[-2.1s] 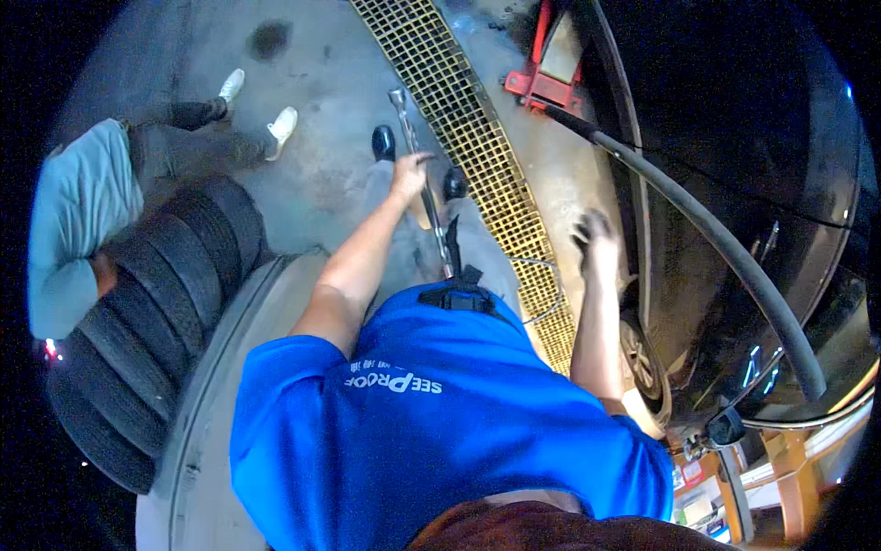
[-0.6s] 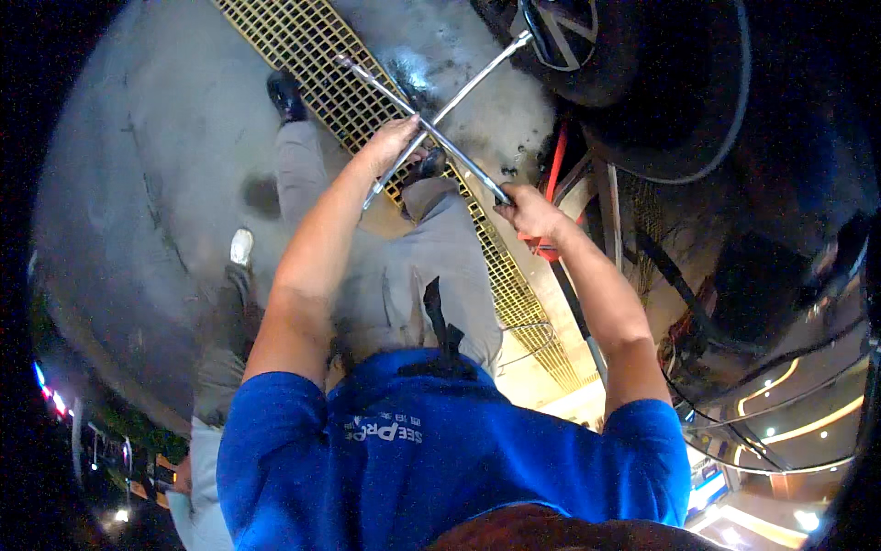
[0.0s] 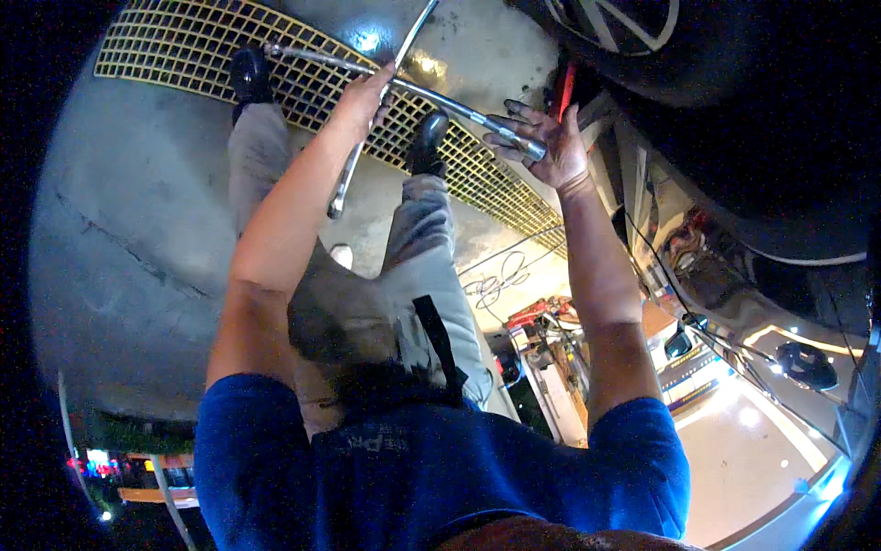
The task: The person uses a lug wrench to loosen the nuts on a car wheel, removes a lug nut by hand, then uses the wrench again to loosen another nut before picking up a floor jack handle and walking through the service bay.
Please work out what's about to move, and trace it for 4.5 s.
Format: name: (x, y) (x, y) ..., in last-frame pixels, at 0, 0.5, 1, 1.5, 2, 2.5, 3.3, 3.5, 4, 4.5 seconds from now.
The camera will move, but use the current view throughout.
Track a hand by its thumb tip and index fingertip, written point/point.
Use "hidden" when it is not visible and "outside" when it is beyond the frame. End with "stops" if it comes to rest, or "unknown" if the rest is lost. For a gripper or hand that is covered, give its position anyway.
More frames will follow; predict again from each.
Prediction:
chrome cross lug wrench: (390, 79) (401, 84) (418, 84) (442, 40) (470, 46) (451, 44) (423, 10) (403, 3) (410, 11) (403, 38)
left hand: (390, 66)/(390, 86) (410, 77)/(392, 99) (415, 72)/(382, 56) (423, 55)/(418, 57) (451, 59)/(447, 57) (466, 52)/(448, 50) (432, 14)/(413, 16) (422, 9)/(408, 12) (420, 12)/(399, 17) (420, 39)/(400, 42)
right hand: (578, 101)/(505, 106) (515, 104)/(528, 76) (506, 129)/(525, 129) (500, 117)/(521, 127) (536, 127)/(544, 124) (523, 116)/(526, 112) (502, 83)/(505, 80) (494, 83)/(500, 77) (480, 71)/(486, 68) (480, 95)/(479, 87)

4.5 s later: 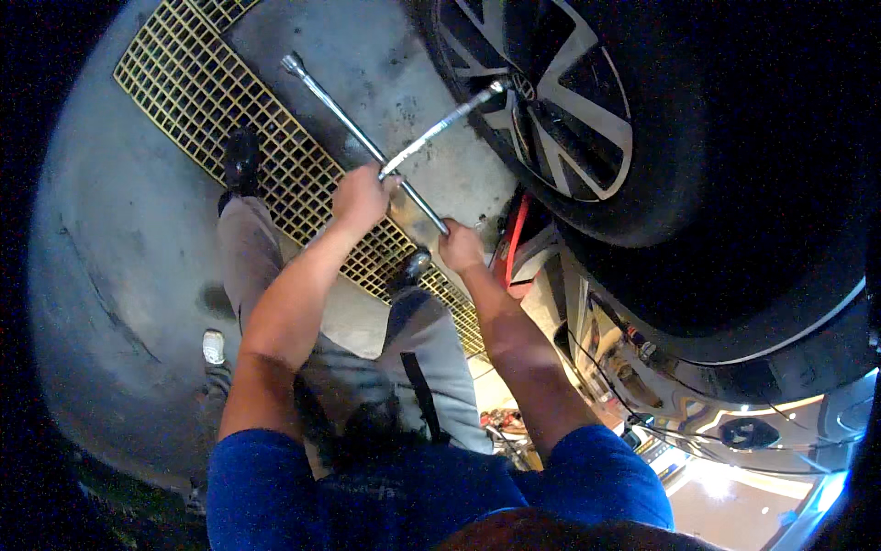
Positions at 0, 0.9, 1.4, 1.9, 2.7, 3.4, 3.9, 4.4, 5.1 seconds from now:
chrome cross lug wrench: (387, 167) (419, 156) (388, 176) (393, 151) (399, 142) (407, 143) (393, 158) (412, 175) (432, 179)
left hand: (403, 175)/(384, 173) (431, 165)/(407, 166) (404, 184)/(387, 181) (407, 161)/(391, 158) (409, 154)/(397, 151) (426, 165)/(405, 157) (418, 175)/(400, 167) (431, 194)/(409, 186) (439, 193)/(425, 183)
right hand: (445, 231)/(446, 222) (472, 232)/(477, 225) (449, 241)/(453, 235) (450, 228)/(455, 220) (459, 229)/(469, 221) (463, 218)/(464, 217) (463, 236)/(463, 235) (470, 257)/(473, 251) (489, 255)/(497, 248)

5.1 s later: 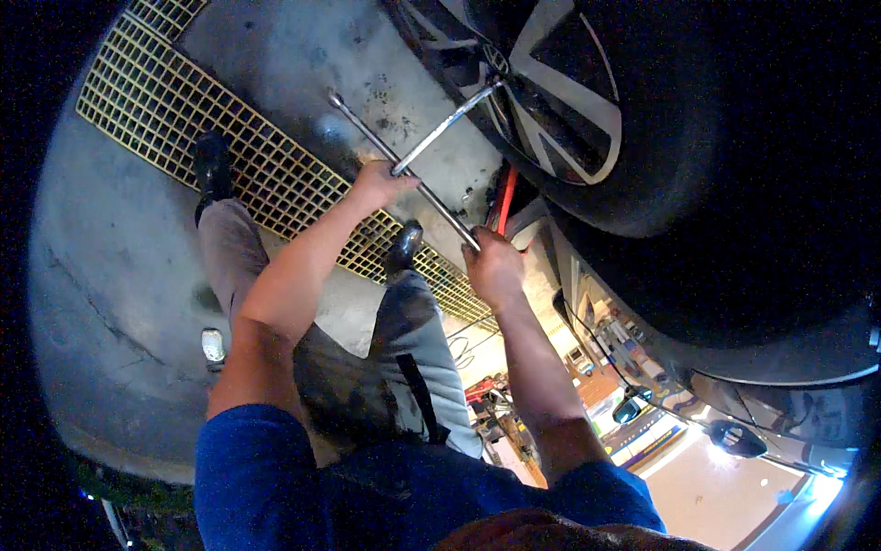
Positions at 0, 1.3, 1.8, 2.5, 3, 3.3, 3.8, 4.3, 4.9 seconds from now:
chrome cross lug wrench: (401, 167) (394, 165) (368, 183) (367, 151) (389, 147) (383, 142) (376, 139) (348, 129) (352, 121)
left hand: (411, 180)/(396, 169) (416, 184)/(397, 176) (392, 185)/(377, 176) (392, 165)/(374, 158) (403, 161)/(379, 162) (396, 152)/(368, 155) (380, 160)/(357, 157) (364, 141)/(342, 137) (368, 129)/(345, 132)
right hand: (466, 248)/(474, 240) (473, 245)/(475, 241) (462, 257)/(462, 249) (467, 256)/(470, 248) (441, 207)/(447, 203) (437, 204)/(445, 195) (428, 203)/(436, 203) (408, 193)/(419, 194) (410, 177)/(422, 173)

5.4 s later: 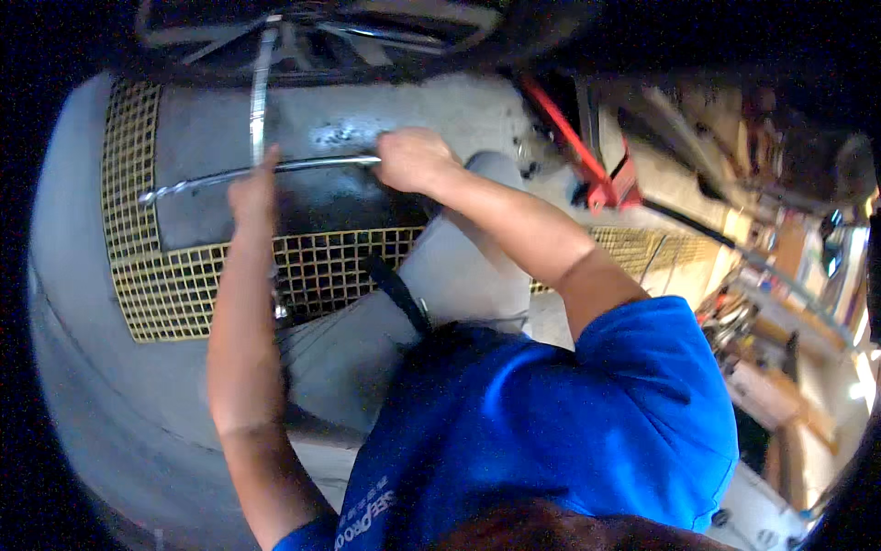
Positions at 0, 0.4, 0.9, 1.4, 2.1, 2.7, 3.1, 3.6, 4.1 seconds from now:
chrome cross lug wrench: (262, 168) (283, 223) (318, 233) (327, 224) stops
black lug nut cap: hidden hidden (541, 142) (463, 83) (336, 33) (351, 10) outside hidden hidden
left hand: (270, 148)/(260, 176) (279, 202)/(278, 225) (322, 217)/(321, 234) (402, 91)/(387, 102) (339, 8)/(344, 15) outside/(348, 5) outside/(329, 6) outside/(282, 4) outside/(242, 4)
right hand: (385, 165)/(391, 160) (477, 123)/(472, 118) (551, 137)/(550, 137) (457, 93)/(463, 74) (345, 17)/(358, 7) (358, 9)/(371, 3) outside/(382, 5) (417, 49)/(431, 45) (530, 160)/(532, 173)

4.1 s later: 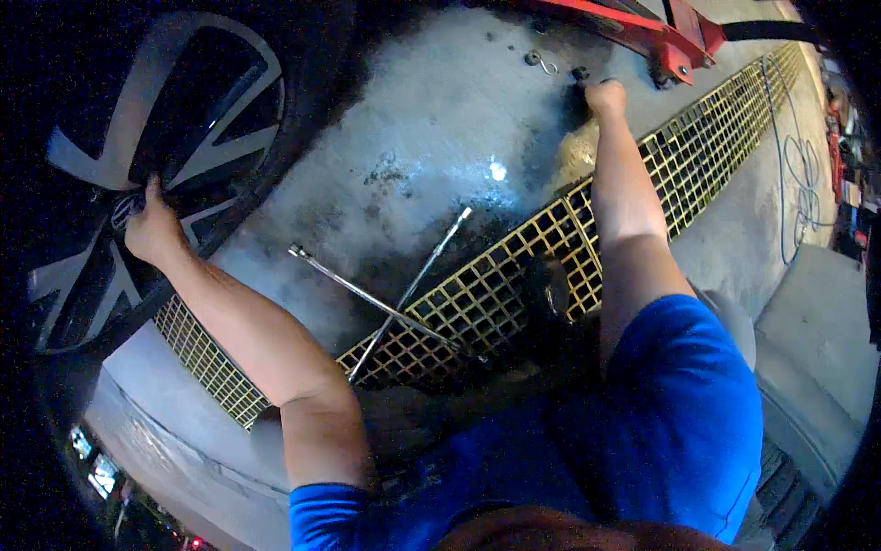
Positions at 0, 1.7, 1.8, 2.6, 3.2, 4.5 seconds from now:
black lug nut cap: (584, 90) (172, 172) (170, 172) hidden hidden hidden
black lug nut cap: (580, 73) (580, 73) (580, 73) (582, 72) (584, 71) (149, 227)
left hand: (153, 178)/(146, 218) (183, 156)/(188, 150) (182, 156)/(188, 148) (178, 161)/(205, 120) (169, 175)/(183, 148) (190, 155)/(183, 151)
right hand: (579, 77)/(595, 89) (187, 155)/(182, 145) (187, 155)/(182, 144) (225, 129)/(235, 105) (584, 64)/(594, 57) (194, 170)/(173, 141)

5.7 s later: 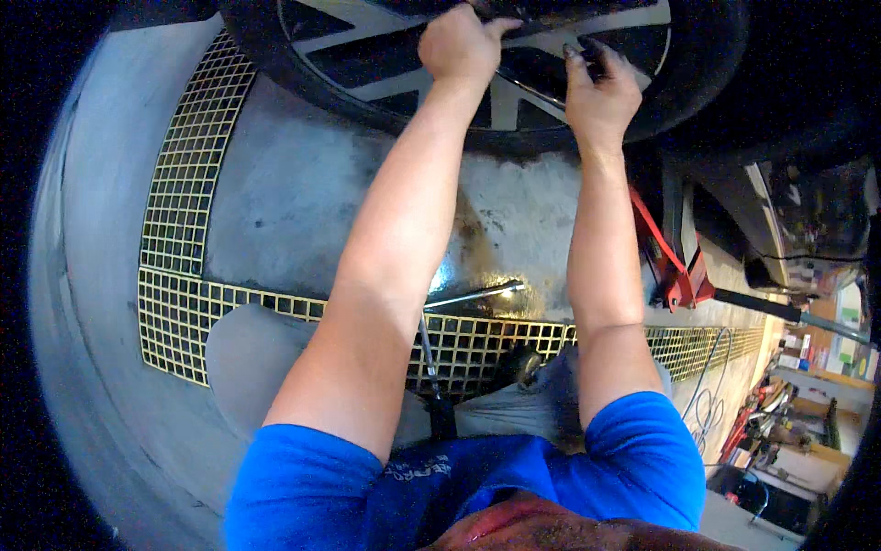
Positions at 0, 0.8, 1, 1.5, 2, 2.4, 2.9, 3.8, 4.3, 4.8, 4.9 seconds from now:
black lug nut cap: (606, 231) (606, 231) (600, 235) (518, 130) (442, 12) (445, 11) (459, 15) hidden hidden hidden hidden
left hand: (511, 18)/(477, 28) (430, 1)/outside unknown
right hand: (568, 55)/(587, 46) (635, 183)/(637, 187) (613, 235)/(612, 238) (510, 138)/(523, 120) (447, 19)/(467, 13) (472, 22)/(477, 17) (456, 21)/(468, 22) (448, 12)/(467, 27) (471, 98)/(480, 101) (625, 234)/(625, 237) (627, 219)/(626, 221)

